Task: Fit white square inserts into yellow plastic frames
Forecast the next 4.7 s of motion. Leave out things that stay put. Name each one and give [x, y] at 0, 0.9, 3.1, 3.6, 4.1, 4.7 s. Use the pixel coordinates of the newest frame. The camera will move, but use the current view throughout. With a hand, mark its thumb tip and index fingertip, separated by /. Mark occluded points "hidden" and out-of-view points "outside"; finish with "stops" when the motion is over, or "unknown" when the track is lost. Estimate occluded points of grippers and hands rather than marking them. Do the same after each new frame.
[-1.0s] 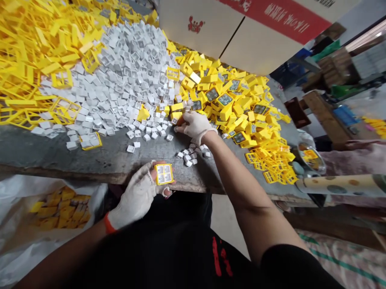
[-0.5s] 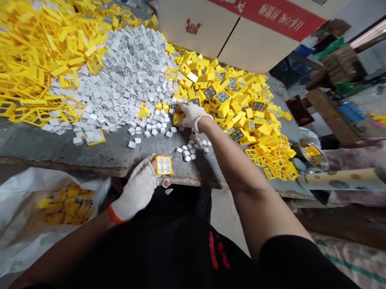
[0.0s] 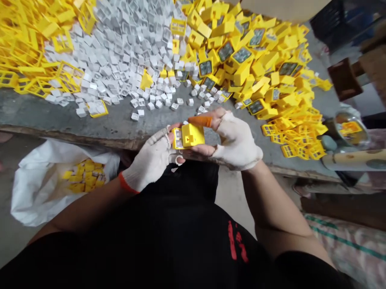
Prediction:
yellow frame filled with four white inserts: [179, 138] [191, 153] hidden hidden hidden hidden
yellow plastic box housing: [193, 135] [196, 151] hidden hidden hidden hidden
yellow four-pane plastic frame: hidden hidden hidden hidden [123, 103] [167, 135]
left hand: [179, 130]/[180, 126] [203, 161]/[197, 141] [43, 106]/[39, 103] [47, 99]/[32, 83] [139, 124]/[135, 100] [168, 130]/[172, 132]
right hand: [190, 149]/[187, 124] [194, 171]/[191, 148] unknown

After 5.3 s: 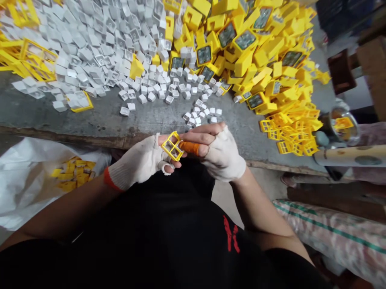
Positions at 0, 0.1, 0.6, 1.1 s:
yellow four-pane plastic frame: [173, 146] [165, 142] [145, 129] [148, 131]
white square insert: [164, 124] [161, 124] [147, 123] [149, 125]
left hand: [170, 133]/[178, 144] [164, 131]/[172, 139] [145, 129]/[143, 120] [148, 131]/[146, 121]
right hand: [188, 155]/[173, 148] [185, 145]/[172, 140] [166, 107]/[168, 109] [173, 123]/[166, 119]

